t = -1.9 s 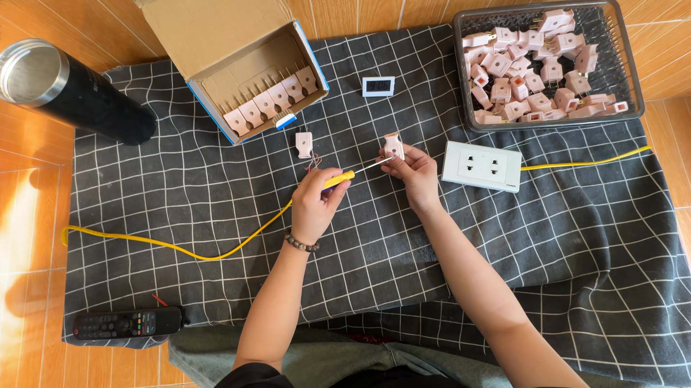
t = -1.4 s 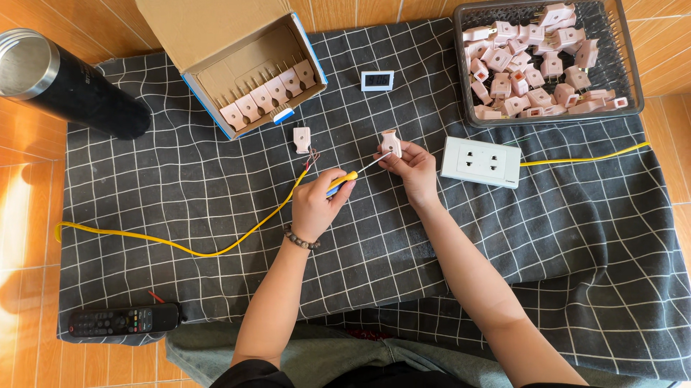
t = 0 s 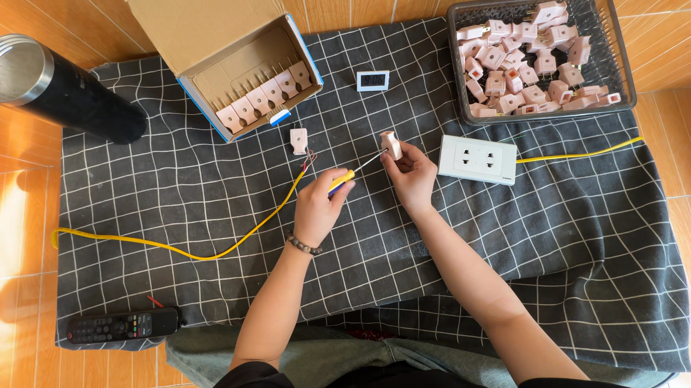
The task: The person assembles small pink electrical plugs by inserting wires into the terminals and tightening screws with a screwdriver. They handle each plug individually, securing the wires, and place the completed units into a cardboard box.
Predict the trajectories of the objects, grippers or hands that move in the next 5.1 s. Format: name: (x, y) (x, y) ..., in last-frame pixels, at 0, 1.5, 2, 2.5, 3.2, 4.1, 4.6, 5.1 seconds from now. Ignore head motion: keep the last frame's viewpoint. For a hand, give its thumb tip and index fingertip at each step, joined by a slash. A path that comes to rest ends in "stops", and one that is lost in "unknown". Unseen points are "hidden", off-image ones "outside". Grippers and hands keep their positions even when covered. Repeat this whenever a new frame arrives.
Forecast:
yellow-handled screwdriver: (350, 175) (343, 173) (344, 170) (342, 170) (340, 171) (330, 173) (342, 175) (348, 176)
pink plug body: (391, 144) (387, 149) (389, 147) (386, 149) (382, 147) (374, 154) (388, 143) (385, 144)
left hand: (352, 182)/(346, 170) (334, 173)/(337, 171) (341, 177)/(342, 164) (335, 176)/(336, 169) (340, 178)/(341, 166) (323, 167)/(326, 170) (345, 179)/(341, 170) (343, 181)/(346, 177)
right hand: (383, 154)/(394, 142) (380, 157)/(389, 144) (383, 156)/(391, 143) (380, 158)/(389, 144) (381, 160)/(386, 138) (380, 167)/(379, 148) (389, 150)/(387, 141) (382, 154)/(385, 142)

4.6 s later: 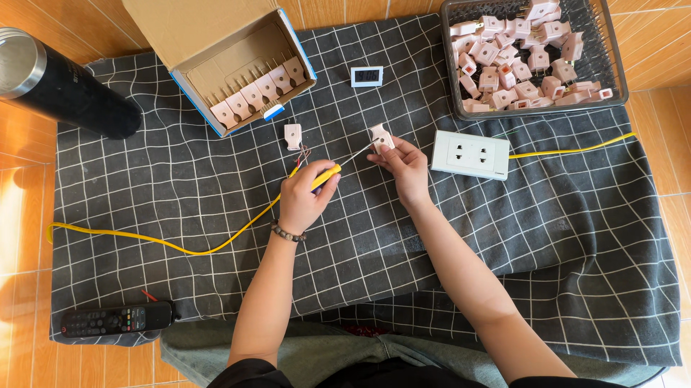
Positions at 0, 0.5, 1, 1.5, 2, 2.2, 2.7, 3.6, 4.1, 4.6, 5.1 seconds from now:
yellow-handled screwdriver: (336, 169) (341, 170) (346, 171) (340, 167) (339, 166) (339, 167) (337, 164) (335, 166) (333, 166) (329, 167) (324, 159)
left hand: (339, 173)/(334, 164) (337, 175)/(340, 171) (341, 182)/(349, 177) (334, 175)/(336, 153) (333, 172)/(334, 156) (335, 171)/(336, 154) (331, 173)/(333, 160) (331, 167)/(333, 159) (324, 164)/(327, 164) (318, 163)/(324, 166) (314, 158)/(314, 153)

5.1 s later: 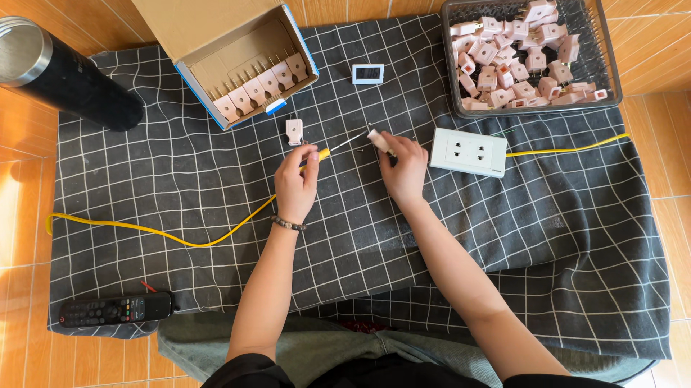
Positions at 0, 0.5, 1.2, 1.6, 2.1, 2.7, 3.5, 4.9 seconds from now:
yellow-handled screwdriver: (325, 153) (321, 154) (323, 142) (323, 142) (323, 162) (340, 168) stops
pink plug body: (379, 141) (376, 140) (355, 166) (380, 144) (378, 144) (388, 142) (393, 144) (394, 144)
pink plug cover: hidden hidden (348, 167) (351, 179) (354, 183) stops
left hand: (314, 152)/(315, 147) (324, 169)/(325, 165) (356, 180)/(348, 156) (354, 188)/(353, 166) (331, 179)/(322, 157) (341, 172)/(337, 163) (343, 176)/(338, 167) (336, 172)/(338, 162)
right hand: (381, 153)/(383, 134) (393, 141)/(373, 140) (364, 169)/(350, 160) (390, 149)/(373, 137) (385, 154)/(372, 134) (383, 148)/(380, 132) (382, 151)/(386, 134) (386, 152)/(390, 134)

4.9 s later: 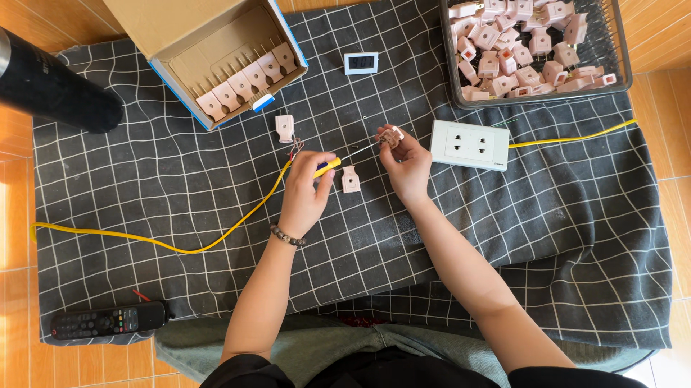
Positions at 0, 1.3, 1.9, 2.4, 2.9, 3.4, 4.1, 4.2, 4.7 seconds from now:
right hand: (383, 145)/(386, 125) (377, 146)/(382, 120) (378, 152)/(381, 122) (384, 146)/(388, 118) (382, 149)/(388, 119) (381, 151)/(385, 121) (381, 149)/(386, 119) (380, 150)/(387, 118) (374, 154)/(398, 112)

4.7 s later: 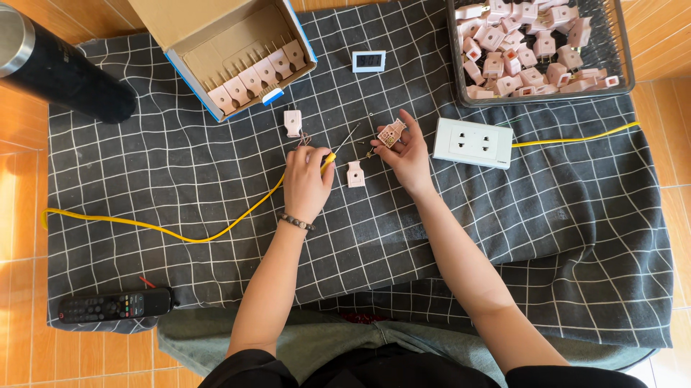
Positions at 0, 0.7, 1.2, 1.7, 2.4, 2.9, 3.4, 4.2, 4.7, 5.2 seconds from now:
yellow cable with stripped ends: (182, 238) (182, 238) (183, 240) (185, 216) (191, 200) (191, 201) (192, 203) (191, 206) stops
brass plug prong: (369, 153) (369, 153) (369, 153) (365, 162) (364, 184) (353, 167) (355, 160) (351, 166) (349, 168) (347, 178)
left hand: (331, 165)/(328, 152) (308, 152)/(308, 144) (300, 160)/(294, 151) (335, 160)/(330, 146) (361, 186)/(365, 178) (351, 173)/(352, 163) (344, 168)/(344, 167) (346, 169)/(342, 171) (350, 172)/(348, 168) (344, 174)/(345, 176)
right hand: (379, 150)/(403, 111) (390, 149)/(394, 115) (386, 140)/(395, 124) (364, 157)/(379, 118) (359, 185)/(361, 125) (359, 165)/(353, 164) (359, 161)/(358, 154) (355, 168)/(356, 162) (354, 173)/(356, 168) (348, 181)/(348, 178)

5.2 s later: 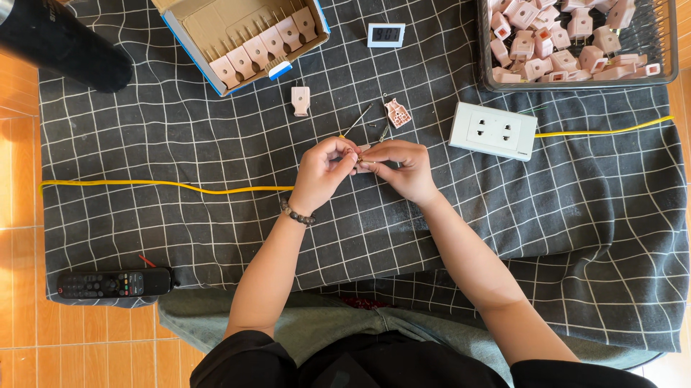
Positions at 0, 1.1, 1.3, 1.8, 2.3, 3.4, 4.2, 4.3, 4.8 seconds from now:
brass plug prong: (361, 161) (362, 161) (364, 166) (367, 152) (358, 137) (368, 154) (367, 161) stops
brass plug prong: (384, 131) (384, 131) (384, 131) (384, 133) (383, 135) (373, 165) (371, 150) stops
left hand: (356, 155)/(356, 158) (359, 170)/(354, 147) (355, 169)/(353, 142) (351, 157)/(351, 148) (341, 140)/(341, 136) (361, 163)/(361, 164) stops
right hand: (360, 164)/(360, 160) (362, 164)/(365, 161) (363, 167)/(368, 165) (366, 155)/(371, 151) (390, 133)/(382, 123) (373, 155)/(371, 149) (383, 149)/(367, 140) (381, 148)/(367, 140) (378, 139)/(371, 138)

